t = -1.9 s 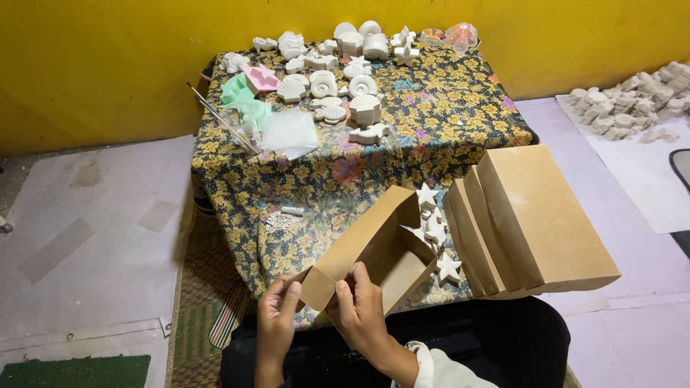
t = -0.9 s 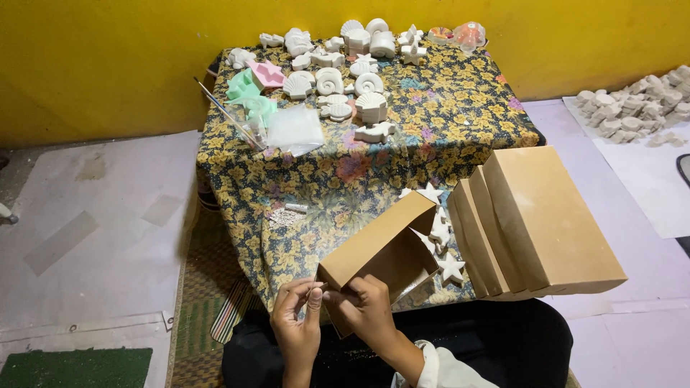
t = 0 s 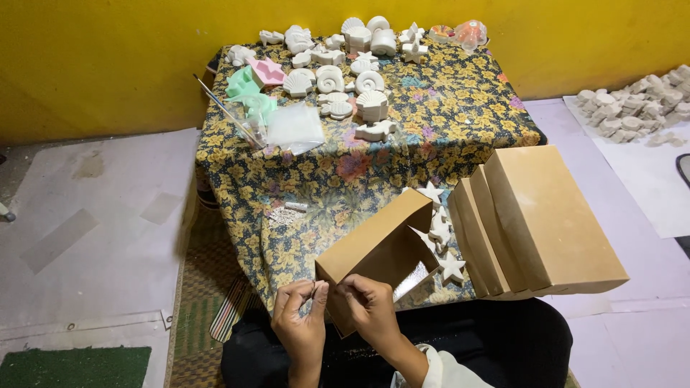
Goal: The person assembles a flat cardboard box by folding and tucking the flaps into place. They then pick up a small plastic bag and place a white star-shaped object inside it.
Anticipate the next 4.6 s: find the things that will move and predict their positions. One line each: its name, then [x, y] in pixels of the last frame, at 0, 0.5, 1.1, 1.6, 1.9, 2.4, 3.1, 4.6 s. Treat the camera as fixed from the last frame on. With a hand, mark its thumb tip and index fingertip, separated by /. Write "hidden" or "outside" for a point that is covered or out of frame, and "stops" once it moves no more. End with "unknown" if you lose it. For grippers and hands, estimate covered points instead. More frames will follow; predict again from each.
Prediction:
brown cardboard box with hinged lid: [377, 259] [379, 258] [379, 257] [380, 261] [379, 262] [376, 261] [376, 260] [365, 265]
left hand: [327, 287]/[319, 286] [331, 290]/[324, 289] [331, 291]/[324, 286] [330, 291]/[320, 293] [329, 292]/[320, 297] [331, 294]/[323, 300] [334, 290]/[314, 269] [307, 263]/[296, 230]
right hand: [345, 294]/[339, 295] [346, 290]/[338, 285] [344, 285]/[345, 288] [343, 291]/[341, 287] [340, 295]/[336, 288] [342, 292]/[336, 277] [332, 298]/[326, 290] [426, 247]/[434, 204]

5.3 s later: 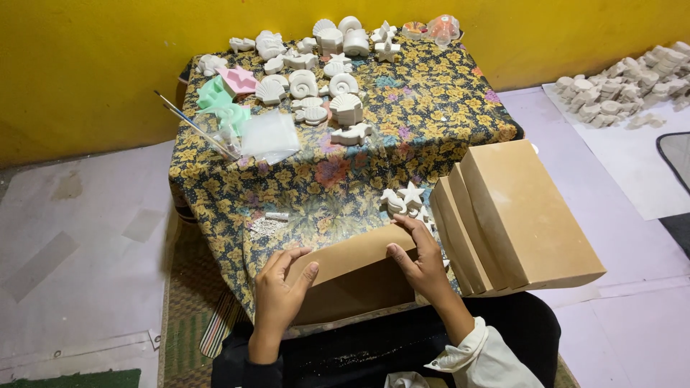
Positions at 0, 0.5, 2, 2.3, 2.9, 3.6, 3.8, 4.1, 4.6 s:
brown cardboard box with hinged lid: [349, 275] [345, 283] [354, 283] [356, 287] [346, 275] [343, 273] stops
left hand: [317, 265]/[308, 252] [317, 265]/[313, 264] [305, 268]/[304, 267] [301, 324]/[288, 261] [288, 273]/[287, 260] [304, 289]/[304, 305] [306, 267]/[282, 266] [309, 259]/[299, 287] [315, 262]/[281, 254]
right hand: [389, 246]/[394, 217] [346, 259]/[350, 243] [400, 303]/[395, 224] [407, 260]/[397, 240] [414, 238]/[398, 219] [410, 256]/[404, 218] [406, 252]/[406, 215] [392, 244]/[406, 225] [396, 243]/[401, 218]

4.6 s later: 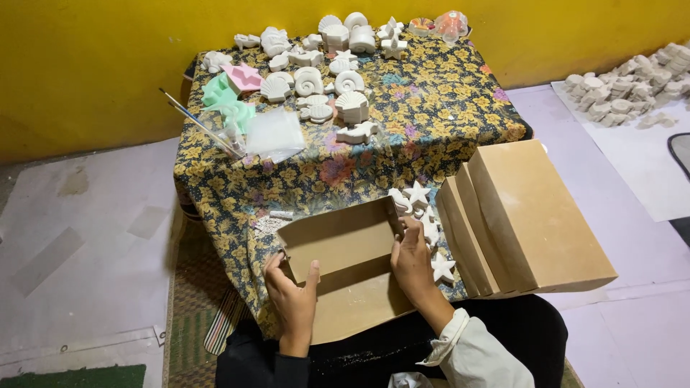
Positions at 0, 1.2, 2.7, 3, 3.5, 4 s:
left hand: [317, 263]/[283, 255] [313, 282]/[315, 274] [299, 279]/[303, 282] [296, 281]/[301, 280] [299, 283]/[293, 281] [292, 276]/[294, 272]
right hand: [400, 244]/[405, 219] [372, 267]/[360, 252] [389, 255]/[388, 257] [388, 256]/[389, 258] [402, 262]/[393, 247] [392, 259]/[396, 234]

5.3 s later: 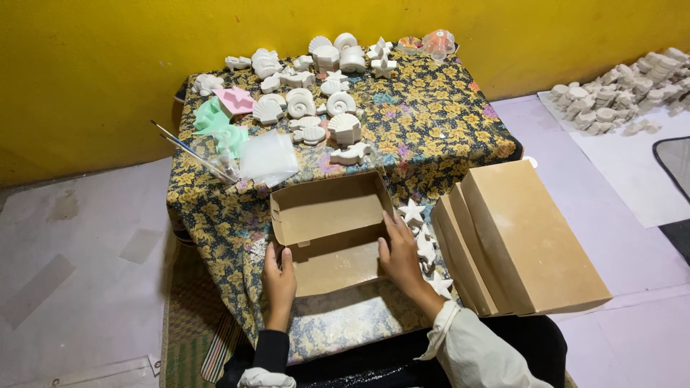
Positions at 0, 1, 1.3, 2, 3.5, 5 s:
bunch of small clear plastic bags: hidden [264, 155] [267, 156] [263, 150] [264, 156] [317, 281]
left hand: [283, 252]/[280, 241] [278, 296]/[274, 283] [281, 295]/[275, 283] [284, 295]/[278, 283] [285, 295]/[276, 283] [274, 312]/[267, 292]
right hand: [381, 241]/[384, 212] [277, 173]/[283, 171] [274, 159]/[284, 159] [284, 141]/[278, 123] [270, 153]/[280, 155] [336, 248]/[335, 245]

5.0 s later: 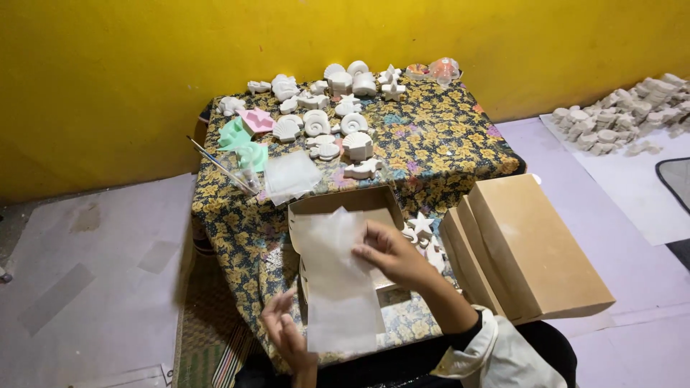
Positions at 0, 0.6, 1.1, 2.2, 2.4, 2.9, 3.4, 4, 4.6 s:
bunch of small clear plastic bags: [336, 282] [362, 336] [354, 359] [356, 339] [352, 341] [324, 349] [318, 331] [329, 338] [329, 338]
single small clear plastic bag: hidden hidden hidden [376, 336] [373, 338] [336, 321] [369, 306] [392, 292] [394, 308]
left hand: [291, 315]/[284, 295] [350, 343]/[350, 336] [335, 356]/[331, 346] [334, 328]/[336, 324] [339, 325]/[337, 315] [301, 324]/[291, 315] [339, 335]/[329, 332] [366, 341]/[368, 328] [363, 323]/[362, 322]
right hand: [354, 252]/[354, 249] [420, 288]/[438, 234] [410, 350]/[402, 342] [380, 301]/[374, 287] [376, 301]/[371, 288] [344, 289]/[343, 288] [398, 280]/[394, 272] [427, 288]/[422, 277] [455, 304]/[463, 285]

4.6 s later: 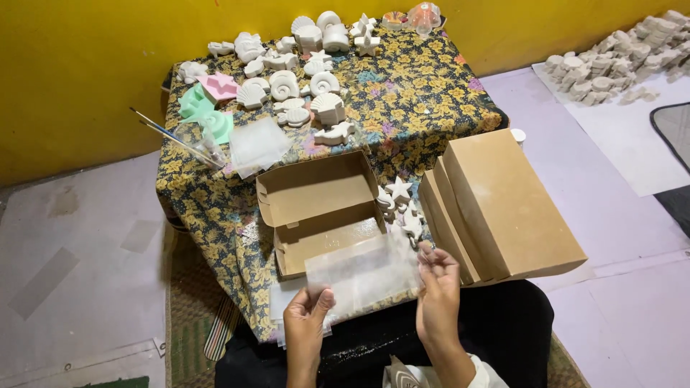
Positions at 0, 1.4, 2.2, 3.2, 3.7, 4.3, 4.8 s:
single small clear plastic bag: [362, 276] [362, 326] [361, 318] stops
white plaster star: [423, 261] [423, 261] [414, 269] [384, 267] [373, 277] [368, 283] [356, 291]
left hand: [332, 293]/[332, 292] [368, 322]/[355, 294] [363, 318]/[350, 300] [361, 321]/[348, 301] [365, 324]/[354, 304] [361, 319]/[347, 289] [359, 313]/[361, 302]
right hand: [422, 269]/[430, 250] [380, 310]/[383, 308] [430, 281]/[419, 248] [389, 271]/[380, 245] [373, 279]/[361, 257] [372, 286]/[362, 261] [362, 292]/[351, 274]

